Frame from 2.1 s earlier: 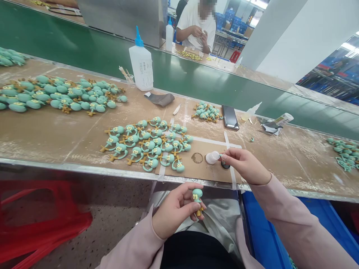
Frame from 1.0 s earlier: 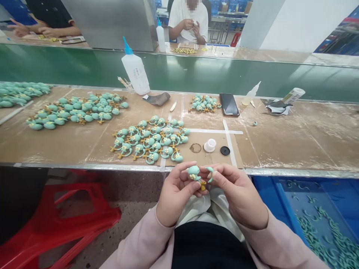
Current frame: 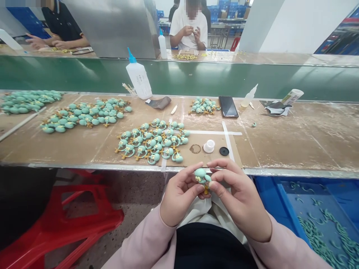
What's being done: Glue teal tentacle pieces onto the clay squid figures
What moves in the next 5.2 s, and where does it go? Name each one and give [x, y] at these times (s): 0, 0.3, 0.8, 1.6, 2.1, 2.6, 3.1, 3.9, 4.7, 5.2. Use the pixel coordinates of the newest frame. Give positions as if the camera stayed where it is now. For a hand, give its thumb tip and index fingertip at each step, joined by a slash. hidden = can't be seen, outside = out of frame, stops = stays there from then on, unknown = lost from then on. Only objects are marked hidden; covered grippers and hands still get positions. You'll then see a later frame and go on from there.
teal squid figure with orange legs: [201, 178] [201, 178] [202, 175] [203, 170] [202, 180] [203, 182] [201, 170] [199, 168] [199, 175] [196, 178]
curved teal tentacle piece: [208, 179] [204, 185] [205, 187] [204, 182] [206, 194] [206, 196] [201, 175] [200, 176] [202, 186] [199, 188]
left hand: [206, 186]/[203, 165] [203, 188]/[206, 168] [197, 183]/[200, 167] [196, 178]/[198, 163] [201, 194]/[199, 175] [200, 197]/[198, 178] [192, 167]/[201, 164] [193, 172]/[196, 162] [196, 189]/[197, 172] [193, 193]/[194, 177]
right hand: [212, 183]/[210, 190] [213, 188]/[207, 192] [209, 187]/[219, 180] [204, 183]/[209, 178] [203, 197]/[211, 181] [205, 197]/[214, 183] [199, 178]/[214, 183] [201, 175]/[212, 180] [205, 186]/[206, 179] [201, 188]/[203, 184]

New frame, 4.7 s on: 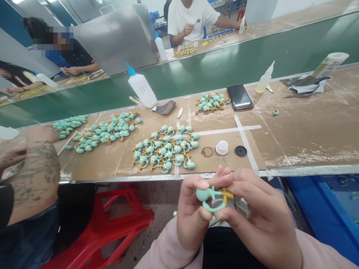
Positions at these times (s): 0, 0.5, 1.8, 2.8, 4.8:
teal squid figure with orange legs: [210, 194] [208, 195] [184, 184] [146, 133] hidden
curved teal tentacle piece: [214, 208] [213, 207] [186, 192] hidden hidden
curved teal tentacle piece: [276, 113] [276, 113] [276, 113] [276, 113] [273, 128]
left hand: [207, 213]/[207, 191] [206, 214]/[206, 193] [182, 198]/[183, 181] [147, 134]/[147, 130] [115, 139]/[110, 136]
right hand: [217, 208]/[218, 197] [215, 208]/[217, 200] [190, 194]/[190, 181] [249, 125]/[249, 130] [273, 130]/[274, 130]

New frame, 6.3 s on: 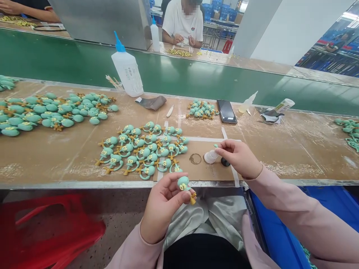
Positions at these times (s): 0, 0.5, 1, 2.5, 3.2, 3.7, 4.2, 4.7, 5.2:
teal squid figure with orange legs: [185, 186] [184, 186] [186, 186] [191, 186] [199, 190] [193, 189] [206, 209] [214, 223] [229, 241]
curved teal tentacle piece: [216, 147] [216, 147] [219, 155] [207, 180] [210, 190] [200, 198] [226, 238] [244, 268] hidden
left hand: [191, 191]/[187, 176] [190, 190]/[186, 176] [191, 190]/[188, 176] [199, 194]/[191, 172] [207, 198]/[199, 174] [203, 197]/[199, 178] [215, 240]/[206, 206] [225, 263]/[217, 223] outside/[231, 239]
right hand: [215, 150]/[220, 154] [216, 150]/[220, 153] [218, 156]/[225, 162] [208, 182]/[205, 186] [211, 195]/[210, 205] [210, 204]/[207, 205] [216, 231]/[211, 207] [224, 239]/[221, 221] [236, 260]/[227, 234]

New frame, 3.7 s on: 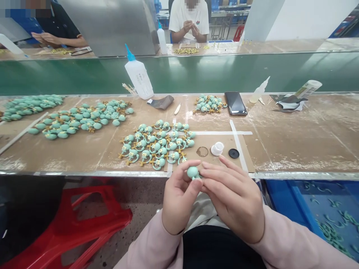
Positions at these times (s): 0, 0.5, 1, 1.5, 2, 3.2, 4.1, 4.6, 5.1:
teal squid figure with orange legs: [193, 173] [198, 187] [203, 196] [213, 210] [252, 222] [241, 225] [231, 226] [231, 226] [224, 222]
curved teal tentacle piece: [196, 179] [203, 202] [208, 214] [220, 232] [261, 246] [248, 251] [236, 252] [235, 251] [229, 243]
left hand: [201, 181]/[199, 165] [203, 209]/[197, 183] [207, 224]/[203, 195] [225, 258]/[212, 206] outside/[262, 226] outside/[245, 226] outside/[234, 227] outside/[235, 229] outside/[225, 223]
right hand: [208, 187]/[204, 187] [206, 204]/[206, 188] [212, 210]/[212, 198] [222, 227]/[216, 208] [255, 237]/[249, 219] [243, 241]/[243, 226] [235, 240]/[236, 231] [235, 239]/[237, 233] [229, 235]/[231, 225]

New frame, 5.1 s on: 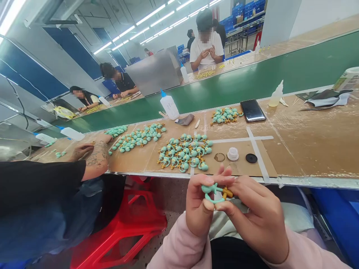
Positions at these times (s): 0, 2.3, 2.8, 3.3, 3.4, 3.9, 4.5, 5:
large bunch of assembled squid figures: [184, 153] hidden hidden [175, 149] [176, 150] [182, 150] [181, 148] [180, 146]

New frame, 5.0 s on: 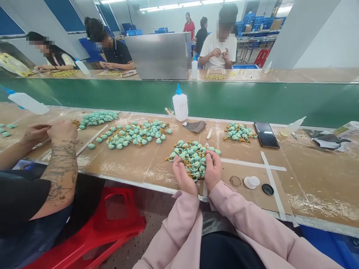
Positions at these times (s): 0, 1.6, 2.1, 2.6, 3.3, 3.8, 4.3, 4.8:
large bunch of assembled squid figures: [194, 161] [220, 79] [221, 98] [226, 103] stops
small bunch of assembled squid figures: hidden [206, 152] [206, 152] [206, 152] [206, 152] [190, 152] [183, 152] [179, 156]
right hand: [209, 156]/[205, 153] [223, 77]/[222, 78] unknown

